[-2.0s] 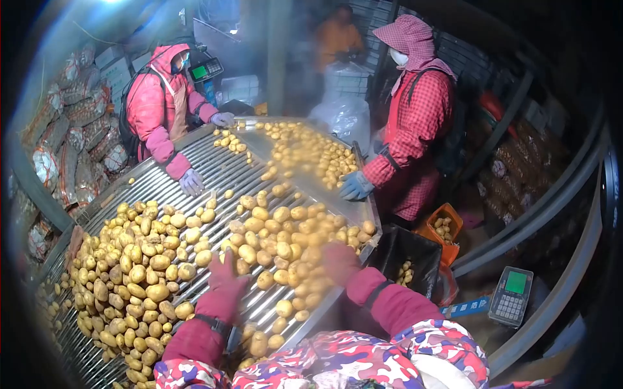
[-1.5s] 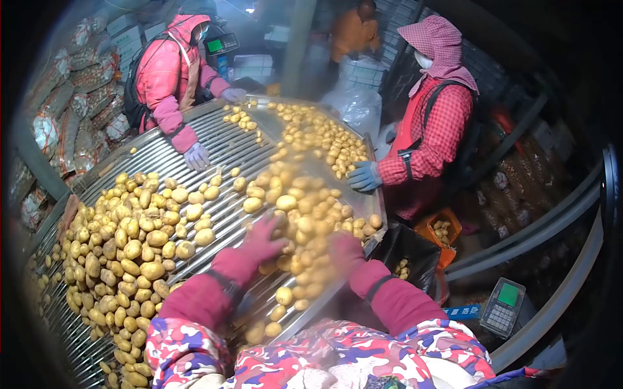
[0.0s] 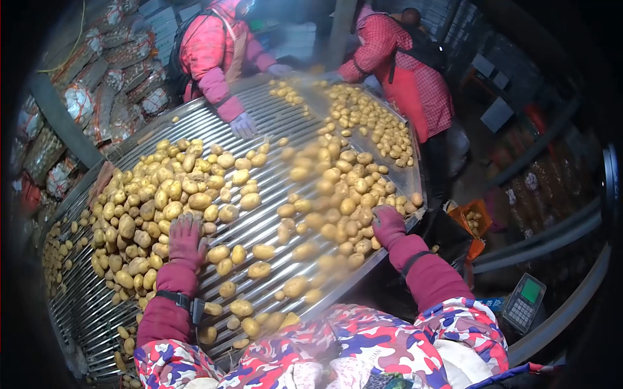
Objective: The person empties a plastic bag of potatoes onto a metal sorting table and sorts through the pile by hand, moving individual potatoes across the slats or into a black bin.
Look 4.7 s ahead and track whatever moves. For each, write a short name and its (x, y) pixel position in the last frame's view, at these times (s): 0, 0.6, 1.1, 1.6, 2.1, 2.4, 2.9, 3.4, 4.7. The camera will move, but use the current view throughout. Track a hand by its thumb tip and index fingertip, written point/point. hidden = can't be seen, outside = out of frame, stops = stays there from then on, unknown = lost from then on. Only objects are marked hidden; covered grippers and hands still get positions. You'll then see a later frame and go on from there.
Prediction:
yellow potato: (334, 264) (334, 264) (334, 264) (334, 264) (309, 265) (305, 268) hidden hidden hidden
yellow potato: hidden hidden hidden hidden hidden hidden hidden (277, 277) (390, 252)
left hand: (205, 242)/(197, 219) (229, 267)/(223, 241) (210, 268)/(204, 245) (211, 267)/(203, 247) (212, 266)/(203, 246) (212, 265)/(203, 246) (212, 267)/(202, 247) (212, 268)/(203, 248) (203, 272)/(199, 248)
right hand: (373, 222)/(374, 210) (374, 222)/(376, 208) (374, 219)/(378, 206) (300, 269)/(293, 253) (300, 279)/(284, 258) (295, 282)/(286, 263) (268, 299)/(249, 283) (279, 292)/(267, 266) (399, 233)/(395, 224)

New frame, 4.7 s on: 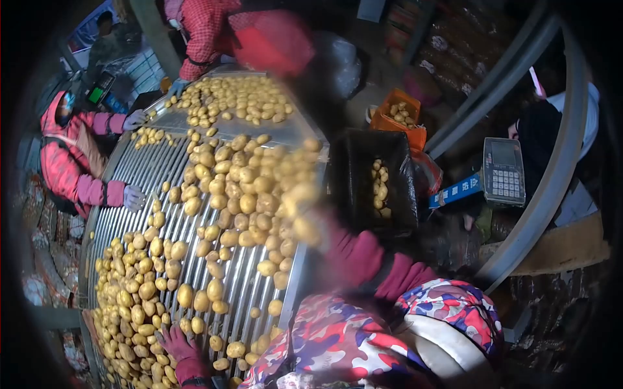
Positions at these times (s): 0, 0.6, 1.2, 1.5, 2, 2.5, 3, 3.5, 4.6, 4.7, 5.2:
left hand: (194, 342)/(176, 326) (195, 342)/(177, 329) (194, 336)/(176, 325) (195, 336)/(177, 326) (191, 334)/(175, 327) (190, 334)/(176, 328) (191, 330)/(173, 321) (194, 331)/(173, 323) (198, 374)/(178, 378) (220, 360)/(195, 357) (212, 298)/(186, 276)
right hand: (299, 207)/(295, 195) (308, 149)/(303, 147) (195, 313)/(180, 308) (203, 303)/(199, 296) (147, 301)/(138, 299) (177, 273)/(166, 255) (251, 230)/(246, 212) (255, 260)/(238, 236) stops

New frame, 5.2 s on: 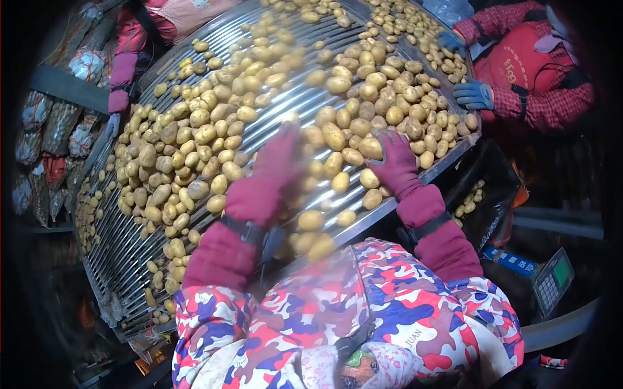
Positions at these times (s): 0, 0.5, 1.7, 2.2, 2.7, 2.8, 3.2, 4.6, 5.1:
large oval yellow potato: (370, 148) (372, 148) (372, 147) (371, 178) (371, 145) (371, 144) (424, 148) hidden hidden
left hand: (306, 163)/(298, 125) (304, 159)/(299, 141) (280, 205)/(282, 184) (276, 216)/(280, 186) (276, 211)/(282, 184) (277, 211)/(279, 184) (282, 209)/(283, 188) (320, 182)/(319, 152) (322, 180)/(315, 149)
right hand: (369, 163)/(376, 132) (371, 162)/(377, 131) (368, 165)/(377, 132) (368, 161)/(378, 132) (369, 159)/(376, 131) (365, 161)/(375, 132) (415, 159)/(431, 138) (443, 264)/(445, 261) (403, 140)/(397, 126)

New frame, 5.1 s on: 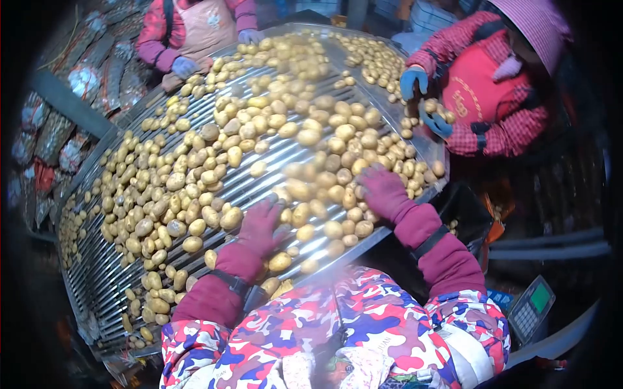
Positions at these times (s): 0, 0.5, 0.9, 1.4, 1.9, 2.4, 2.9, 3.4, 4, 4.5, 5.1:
yellow potato: hidden hidden hidden hidden hidden (352, 159) (418, 204) (500, 213) hidden hidden hidden
oval yellow potato: hidden hidden hidden hidden hidden hidden hidden hidden hidden (323, 102) (358, 111)
left hand: (287, 231)/(281, 202) (288, 228)/(281, 199) (288, 227)/(279, 198) (287, 225)/(280, 198) (289, 227)/(281, 200) (289, 229)/(281, 200) (283, 227)/(281, 201) (274, 230)/(272, 201) (286, 229)/(281, 201) (281, 223)/(276, 200) (280, 225)/(275, 205)
right hand: (366, 192)/(361, 179) (297, 139)/(295, 137) (310, 144)/(308, 138) (271, 124)/(275, 115) (263, 147)/(259, 137) (357, 141)/(344, 139) (447, 191)/(427, 183) (510, 218)/(506, 211) (386, 143)/(384, 135) (326, 109)/(322, 94) (366, 99)/(357, 97)

